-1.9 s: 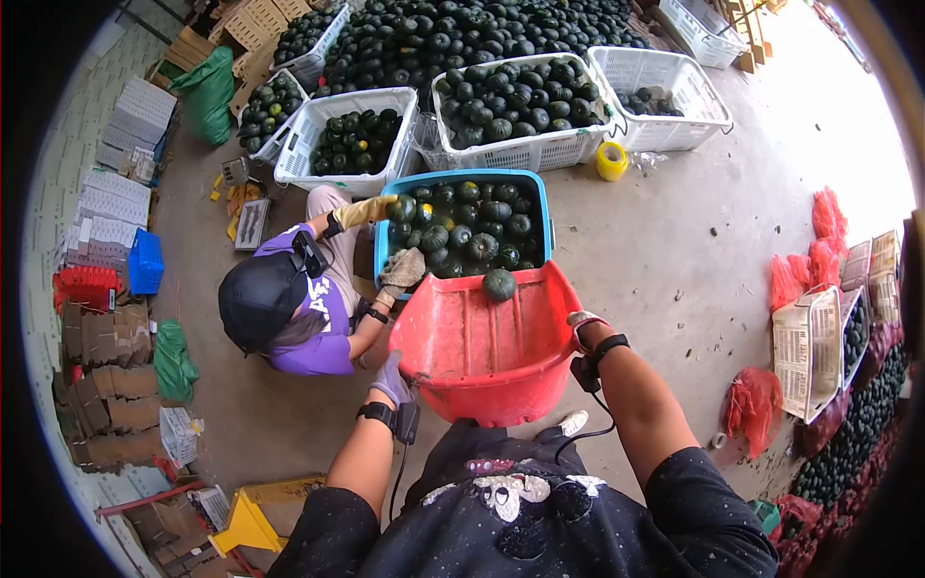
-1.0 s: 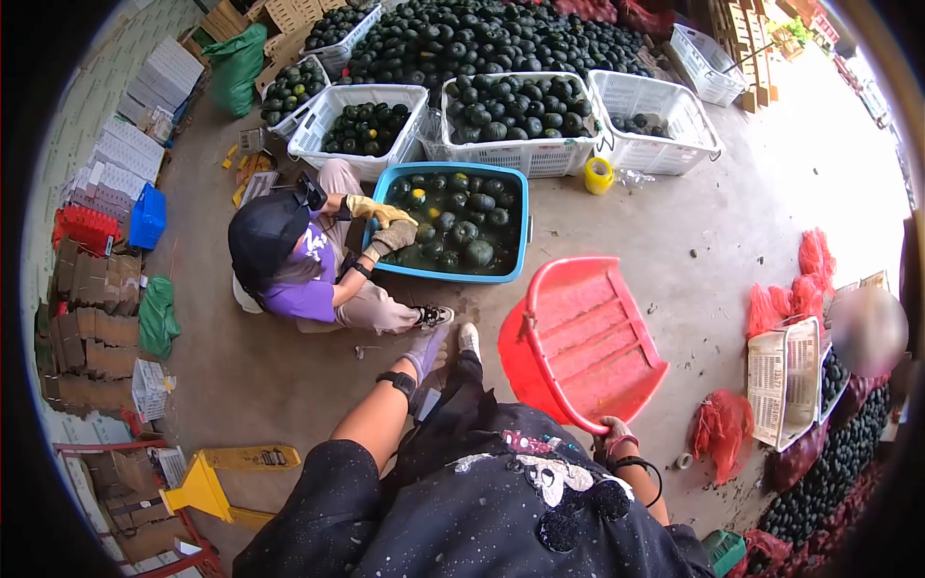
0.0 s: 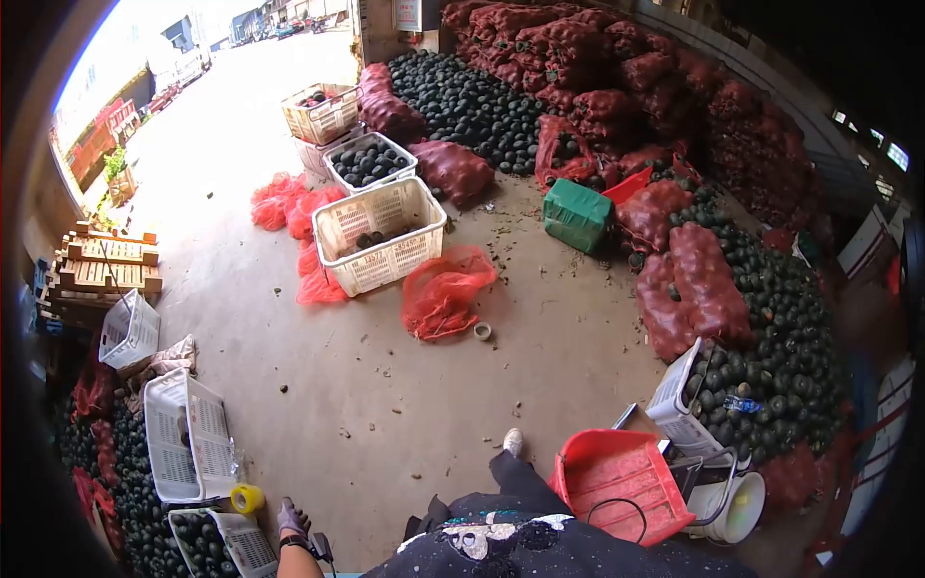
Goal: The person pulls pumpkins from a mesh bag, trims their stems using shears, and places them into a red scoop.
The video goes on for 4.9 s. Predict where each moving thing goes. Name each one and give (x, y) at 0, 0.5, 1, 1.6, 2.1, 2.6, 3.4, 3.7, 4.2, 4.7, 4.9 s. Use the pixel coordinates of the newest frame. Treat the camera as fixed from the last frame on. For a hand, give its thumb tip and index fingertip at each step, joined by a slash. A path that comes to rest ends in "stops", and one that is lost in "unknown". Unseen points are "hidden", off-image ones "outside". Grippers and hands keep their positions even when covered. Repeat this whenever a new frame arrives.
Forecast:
large red plastic scoop: (619, 484) (633, 346) (631, 222) (517, 118) (454, 149) (474, 168) (478, 192) (472, 196) (484, 185) stops
left hand: (283, 495)/(291, 503) (429, 376)/(427, 377) (445, 241)/(450, 247) (508, 130)/(510, 134) (469, 164)/(467, 164) (488, 181)/(485, 185) (493, 206)/(492, 212) (496, 211)/(490, 222) (545, 177)/(539, 179) (553, 175)/(550, 177) (547, 141)/(542, 141)
right hand: (604, 496)/(602, 497) (618, 365)/(614, 368) (642, 265)/(641, 269) (555, 124)/(555, 129) (601, 142)/(603, 147) (595, 138)/(595, 141) (568, 163)/(565, 166) (578, 156)/(576, 157) (560, 169)/(558, 171) (563, 175)/(562, 179) (569, 147)/(572, 145)

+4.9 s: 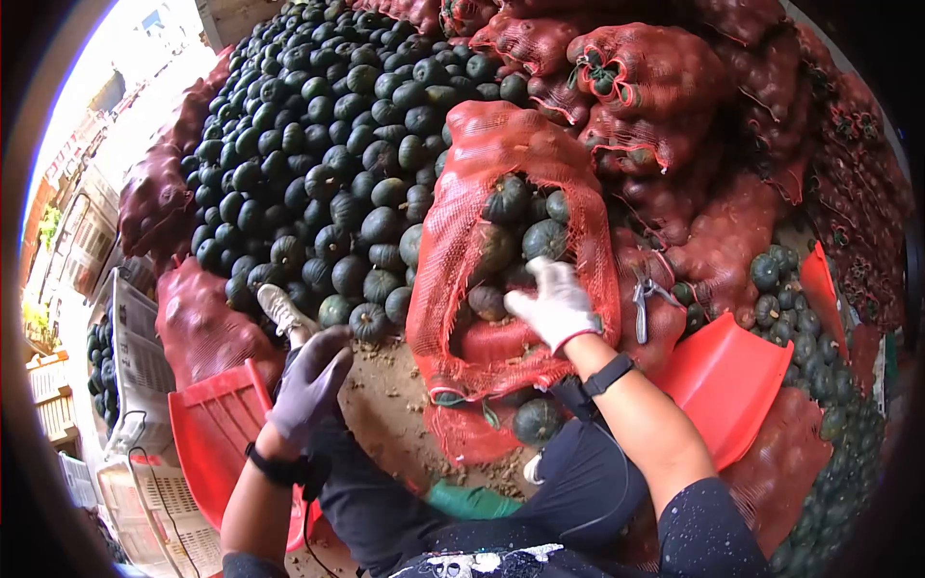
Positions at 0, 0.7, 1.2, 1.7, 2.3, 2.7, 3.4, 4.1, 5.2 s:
torn red mesh bag of pumpkins: (509, 253) (517, 251) (510, 333) (507, 315) (511, 301) (497, 298) (481, 283) (487, 282) (493, 311)
metal shears: (646, 301) (646, 301) (646, 301) (660, 299) (666, 303) (571, 317) (460, 297) (453, 289) (591, 382)
left hand: (358, 368)/(348, 340) (429, 313)/(428, 323) (422, 450)/(428, 460) (432, 424)/(421, 436) (459, 322)/(431, 291) (435, 288)/(439, 289) (395, 302)/(400, 296) (393, 300)/(397, 296) (391, 331)/(380, 305)
right hand: (513, 310)/(536, 284) (596, 266)/(600, 281) (587, 375)/(589, 382) (654, 298)/(668, 278) (666, 328)/(671, 305) (555, 318)/(552, 297) (429, 295)/(433, 289) (420, 280)/(426, 277) (592, 361)/(577, 368)

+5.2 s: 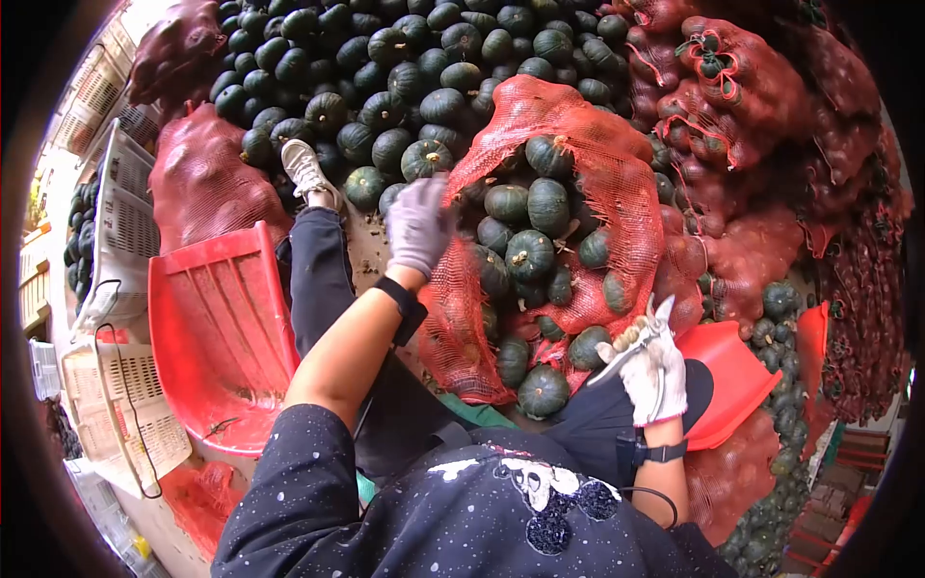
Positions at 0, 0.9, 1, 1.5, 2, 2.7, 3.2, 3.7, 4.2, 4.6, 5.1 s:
metal shears: (640, 335) (697, 343) (700, 337) (681, 354) (659, 371) (493, 493) (501, 420) (507, 413) (528, 391) (508, 410) (506, 423)
green pumpkin with yellow patch: (530, 256) (530, 256) (530, 256) (557, 288) (456, 416) (489, 429) (453, 380) (463, 380) (477, 397) (467, 395) (459, 388)
left hand: (450, 221)/(447, 189) (488, 180)/(498, 177) (549, 112)/(530, 111) (544, 279)/(563, 264) (453, 449)/(442, 357) (497, 444)/(474, 378) (453, 392)/(432, 349) (472, 400)/(449, 351) (478, 417)/(467, 359) (475, 418)/(462, 358) (436, 367)/(465, 361)
right hand: (660, 317)/(647, 319) (689, 333)/(682, 316) (692, 328)/(688, 314) (701, 323)/(692, 328) (661, 334)/(662, 320) (510, 439)/(485, 391) (513, 401)/(511, 370) (513, 406)/(514, 370) (522, 396)/(528, 366) (514, 408)/(515, 376) (516, 407)/(513, 378)

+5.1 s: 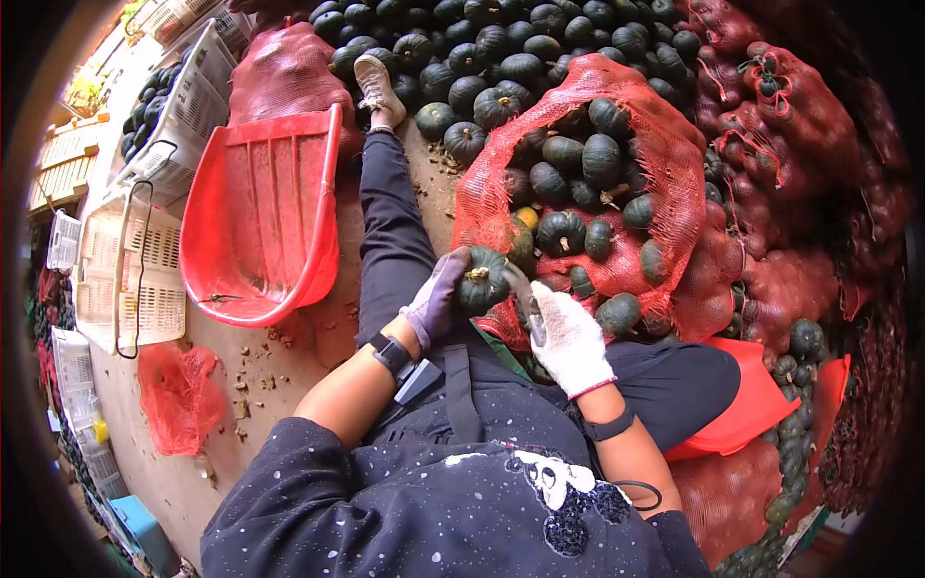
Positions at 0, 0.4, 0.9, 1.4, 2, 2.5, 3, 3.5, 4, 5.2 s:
metal shears: (526, 299) (516, 321) (600, 292) (542, 297) (747, 275) (667, 240) (642, 253) (699, 263) stops
green pumpkin with yellow patch: (481, 280) (489, 307) (482, 269) (281, 294) stops
dark ribbed pumpkin: (559, 233) (559, 233) (559, 233) (559, 233) (559, 233) (597, 234) (497, 223) hidden hidden hidden
dark green pumpkin: (598, 238) (598, 238) (598, 238) (598, 238) (598, 238) (598, 238) (598, 238) (598, 238) (600, 54) hidden
left hand: (465, 251)/(495, 259) (491, 266)/(509, 290) (448, 248)/(483, 247) (364, 236)/(330, 206) (579, 223)/(583, 170) (612, 263)/(609, 202) (512, 252)/(508, 188) (550, 232)/(572, 190) (585, 101)/(588, 93) (563, 307)/(538, 279)
right hand: (535, 322)/(540, 287) (532, 336)/(537, 327) (570, 304)/(582, 274) (538, 330)/(559, 279) (725, 256)/(745, 250) (653, 271)/(666, 243) (617, 279)/(623, 262) (681, 250)/(698, 243) (693, 246)/(702, 242) (697, 242)/(693, 246)

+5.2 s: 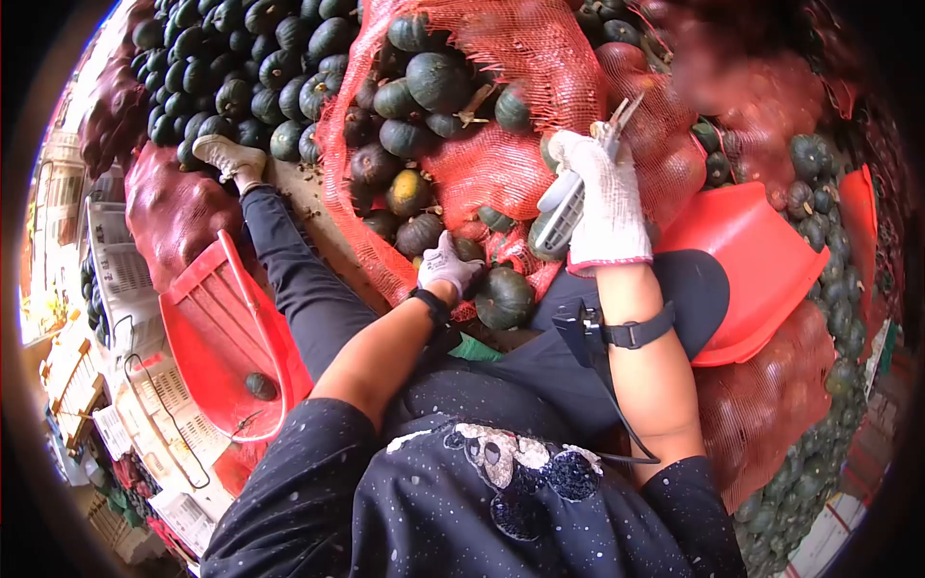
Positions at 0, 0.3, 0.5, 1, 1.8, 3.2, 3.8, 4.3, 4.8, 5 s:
metal shears: (596, 162) (606, 163) (603, 162) (600, 173) (565, 172) (551, 186) (545, 183) (423, 248) (401, 289) (515, 211)
round dark green pumpkin: (503, 298) (232, 18) hidden hidden hidden hidden hidden hidden hidden hidden
yellowish green pumpkin: hidden hidden hidden hidden (419, 220) hidden (272, 395) stops
small dark pumpkin: hidden hidden hidden hidden hidden (236, 359) (288, 383) stops
green pumpkin with yellow spot: hidden hidden hidden hidden (433, 262) (433, 262) (398, 251) (354, 238) (380, 258) (276, 288)
left hand: (482, 260)/(448, 240) (284, 77)/(280, 50) (382, 149)/(390, 113) (441, 247)/(457, 217) (410, 211)/(409, 196) (208, 352)/(216, 347) (454, 258)/(432, 241) (292, 230)/(346, 201) (321, 237)/(363, 230) (226, 294)/(250, 282)
right hand: (565, 134)/(569, 137) (601, 130)/(589, 134) (605, 130)/(588, 131) (609, 135)/(589, 137) (547, 155)/(552, 156) (512, 175)/(535, 146) (508, 186)/(526, 153) (438, 270)/(419, 218) (414, 312)/(399, 278) (479, 209)/(491, 180)

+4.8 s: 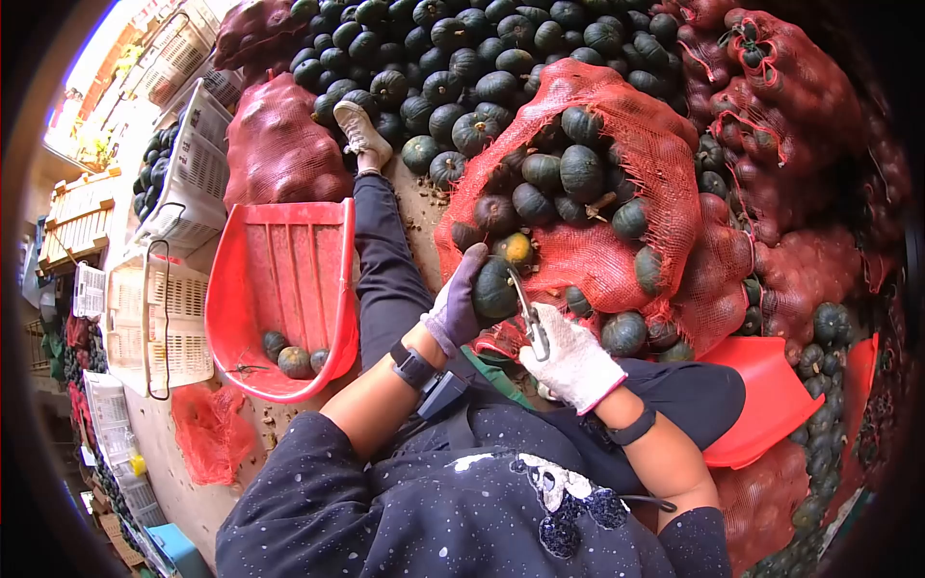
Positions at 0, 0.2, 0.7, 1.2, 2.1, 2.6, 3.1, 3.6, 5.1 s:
metal shears: (529, 314) (637, 290) (659, 279) (655, 277) (643, 271) (642, 273) (634, 276) (646, 277) (494, 277)
green pumpkin with yellow spot: (493, 288) (376, 266) (302, 342) stops
dark green pumpkin: hidden hidden hidden (476, 278) (475, 298) hidden hidden hidden hidden
left hand: (477, 244)/(510, 256) (351, 242)/(378, 246) (531, 277)/(530, 269) (498, 357)/(507, 324) (477, 290)/(471, 276) (515, 232)/(486, 219) (491, 260)/(494, 239) (493, 112)/(487, 90) (315, 310)/(345, 286)
right hand: (532, 336)/(531, 305) (617, 278)/(627, 263) (642, 268)/(655, 250) (635, 265)/(651, 250) (620, 262)/(638, 251) (620, 264)/(632, 252) (606, 267)/(625, 259) (624, 267)/(635, 257) (482, 313)/(487, 267)

